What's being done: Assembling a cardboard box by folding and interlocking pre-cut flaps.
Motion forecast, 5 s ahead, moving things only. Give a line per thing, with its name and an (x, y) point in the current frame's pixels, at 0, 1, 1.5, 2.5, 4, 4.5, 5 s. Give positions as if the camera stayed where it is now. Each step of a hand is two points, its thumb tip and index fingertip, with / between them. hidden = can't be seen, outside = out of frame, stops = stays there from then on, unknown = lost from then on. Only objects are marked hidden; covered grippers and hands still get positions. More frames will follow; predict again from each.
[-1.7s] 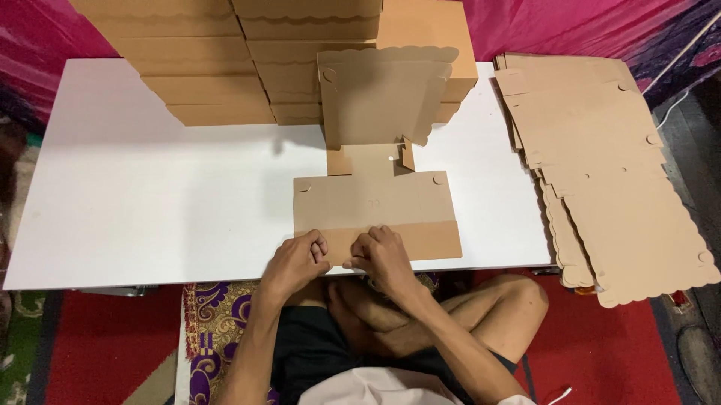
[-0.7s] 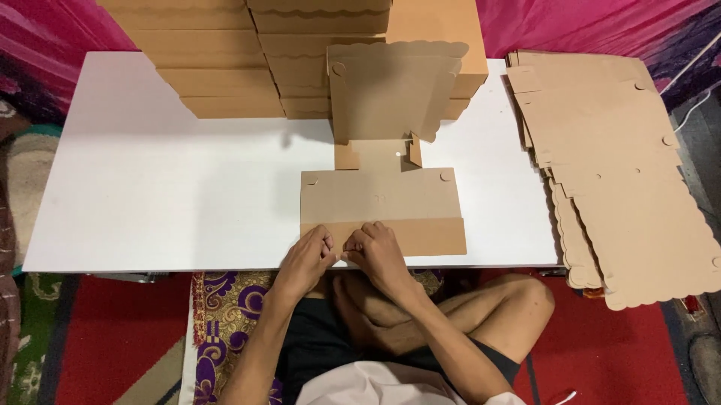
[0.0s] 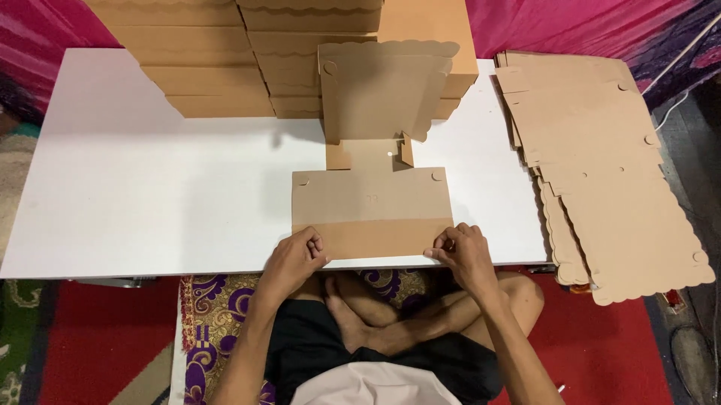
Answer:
right hand: (426, 254)/(438, 252) (394, 255)/(403, 251) (386, 249)/(397, 247) (424, 255)/(438, 250) (356, 264)/(368, 257) (342, 258)/(353, 251) (430, 255)/(444, 250)

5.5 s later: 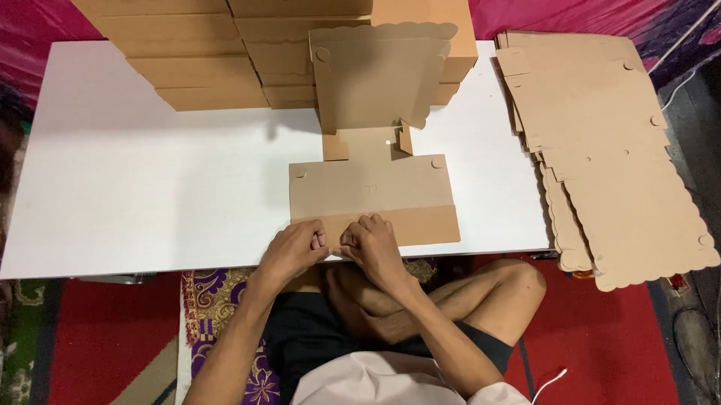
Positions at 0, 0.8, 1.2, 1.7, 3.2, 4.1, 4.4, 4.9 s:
brown scalloped cardboard box blank: (370, 152) (368, 154) (368, 153) (369, 152) (372, 152) (366, 151) (367, 157) (404, 185)
left hand: (325, 252)/(318, 249) (326, 254)/(319, 251) (329, 255)/(321, 250) (328, 256)/(320, 249) (337, 244)/(302, 221) (367, 239)/(345, 206) (327, 235)/(311, 210) (322, 239)/(315, 212)
right hand: (338, 252)/(346, 243) (430, 245)/(444, 239) (339, 253)/(350, 247) (394, 242)/(404, 238) (430, 246)/(441, 239) (413, 245)/(419, 221) (387, 268)/(390, 241) (410, 211)/(419, 192)

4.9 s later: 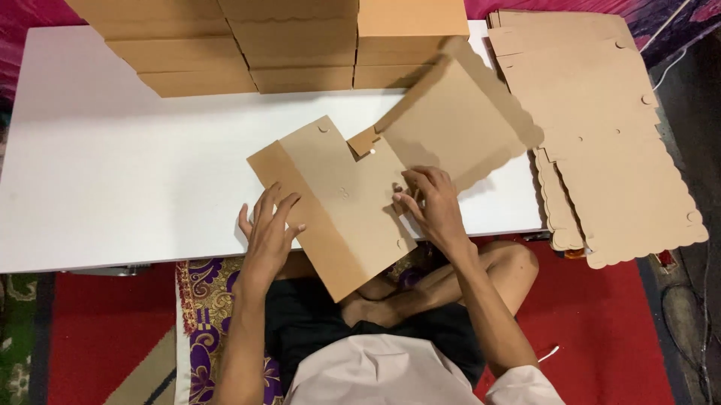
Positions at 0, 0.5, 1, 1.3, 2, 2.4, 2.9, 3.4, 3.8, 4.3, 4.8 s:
brown scalloped cardboard box blank: (389, 169) (376, 176) (374, 170) (381, 172) (379, 181) (397, 179) (413, 169) (397, 166) (323, 180) (312, 191) (306, 192)
left hand: (304, 225)/(297, 197) (305, 202)/(286, 183) (306, 203)/(287, 185) (306, 203)/(289, 184) (298, 211)/(283, 175) (281, 209)/(271, 180) (302, 214)/(281, 191) (291, 217)/(280, 193) (247, 209)/(233, 157) (282, 225)/(258, 197) (323, 224)/(294, 188)
right hand: (394, 195)/(403, 176) (385, 203)/(389, 192) (346, 162)/(361, 125) (359, 184)/(372, 142) (489, 204)/(519, 188) (518, 194)/(535, 203) (446, 213)/(446, 210) (411, 227)/(407, 217) (395, 225)/(385, 182) (361, 269)/(366, 209) (348, 179)/(348, 154)

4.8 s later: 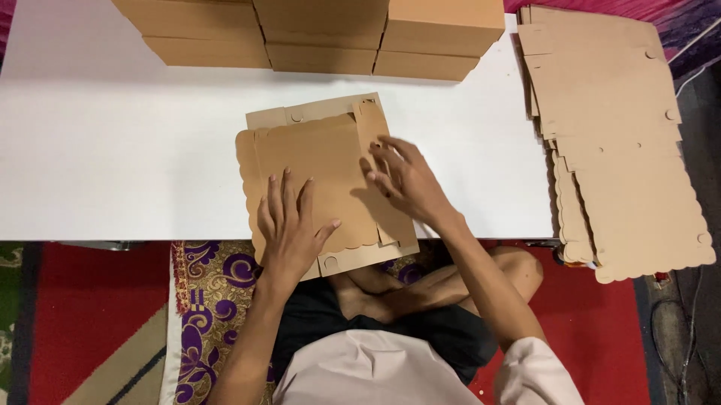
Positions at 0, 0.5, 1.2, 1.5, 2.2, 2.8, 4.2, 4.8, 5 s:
brown scalloped cardboard box blank: (323, 187) (324, 188) (334, 196) (334, 197) (333, 189) (386, 175) (392, 161) stops
left hand: (339, 222)/(310, 182) (348, 226)/(325, 187) (347, 238)/(335, 197) (346, 239)/(335, 197) (338, 226)/(337, 193) (350, 222)/(332, 190) (338, 224)/(338, 220) stops
right hand: (369, 176)/(370, 149) (364, 106)/(345, 98) (395, 133)/(390, 126) (388, 137)/(394, 133) (371, 179)/(379, 156) (393, 205)/(397, 174) (347, 224)/(361, 206) (436, 240)/(447, 228) (361, 233)/(373, 223)

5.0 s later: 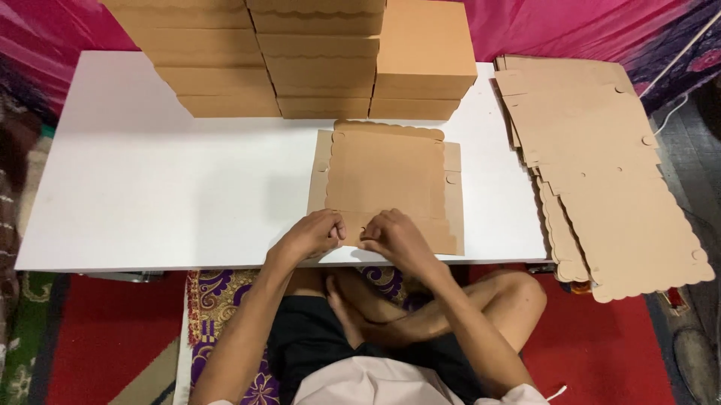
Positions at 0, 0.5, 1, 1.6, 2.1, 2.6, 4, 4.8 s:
right hand: (359, 247)/(370, 239) (360, 251)/(369, 240) (424, 249)/(437, 238) (346, 253)/(354, 242) (360, 252)/(367, 241) (431, 251)/(438, 243) (387, 251)/(397, 245) (417, 250)/(427, 245)

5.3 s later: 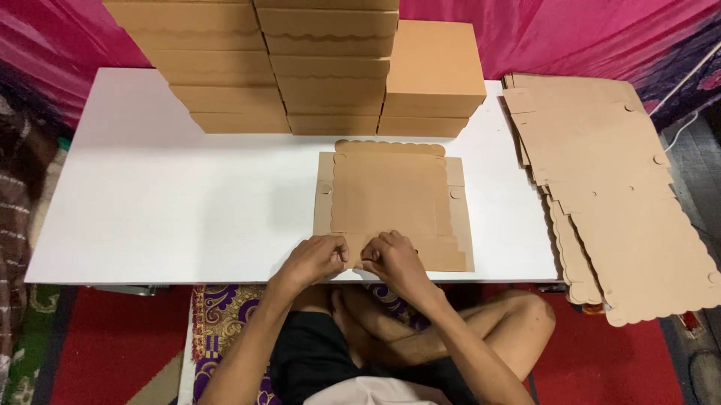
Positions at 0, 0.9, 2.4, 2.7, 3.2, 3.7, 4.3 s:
right hand: (360, 267)/(368, 262) (441, 274)/(445, 267) (352, 270)/(363, 263) (358, 270)/(365, 263) (439, 272)/(446, 264) (348, 271)/(356, 262) (434, 272)/(438, 265)

